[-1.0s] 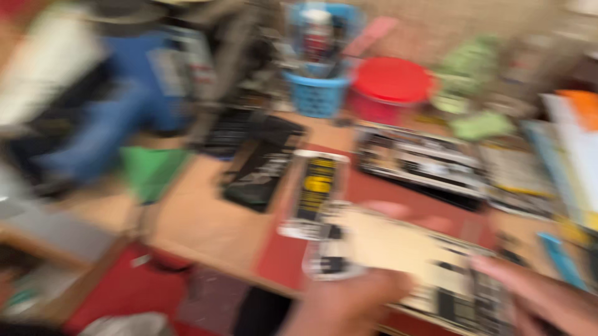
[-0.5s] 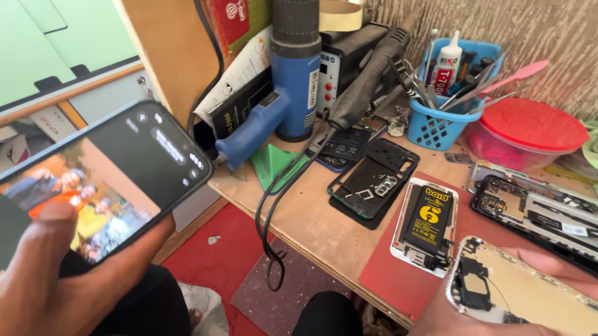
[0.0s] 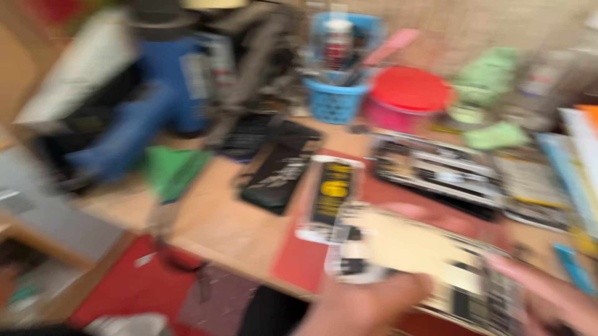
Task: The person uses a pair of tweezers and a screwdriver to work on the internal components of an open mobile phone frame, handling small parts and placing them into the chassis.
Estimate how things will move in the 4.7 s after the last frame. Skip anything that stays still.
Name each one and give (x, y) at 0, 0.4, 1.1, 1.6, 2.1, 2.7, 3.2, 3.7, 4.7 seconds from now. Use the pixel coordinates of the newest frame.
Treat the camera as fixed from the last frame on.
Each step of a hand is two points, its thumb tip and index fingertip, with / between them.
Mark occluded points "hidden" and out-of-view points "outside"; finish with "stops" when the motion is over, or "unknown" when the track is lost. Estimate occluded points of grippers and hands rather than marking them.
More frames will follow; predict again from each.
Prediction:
open gold phone chassis: (422, 266) (477, 298) (539, 296) (537, 301) (541, 318) (568, 321) (497, 326) (495, 311) (495, 311)
black and purple screwdriver: (391, 69) (391, 69) (391, 69) (391, 69) (391, 69) (391, 69) (391, 69) (391, 69) (408, 47)
left hand: (406, 282)/(392, 216) (528, 322)/(496, 229) (451, 273)/(471, 247) (457, 268)/(478, 261) (451, 263)/(476, 271) (442, 263)/(436, 206) outside/(459, 242) outside/(443, 241) (429, 54)/(424, 46)
right hand: (478, 279)/(491, 242) outside/(544, 302) outside outside outside outside outside/(541, 314) outside (587, 317)/(591, 298)

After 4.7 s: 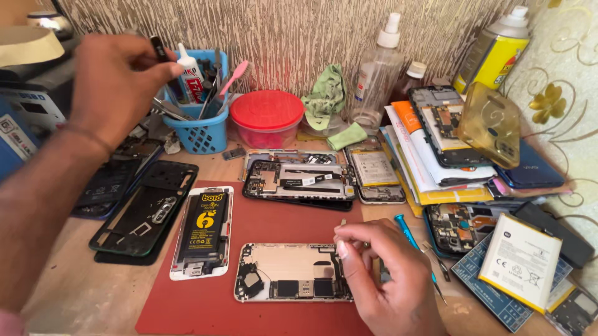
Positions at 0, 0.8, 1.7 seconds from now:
left hand: (180, 71)/(174, 64) (186, 99)/(181, 94) (212, 89)/(194, 81)

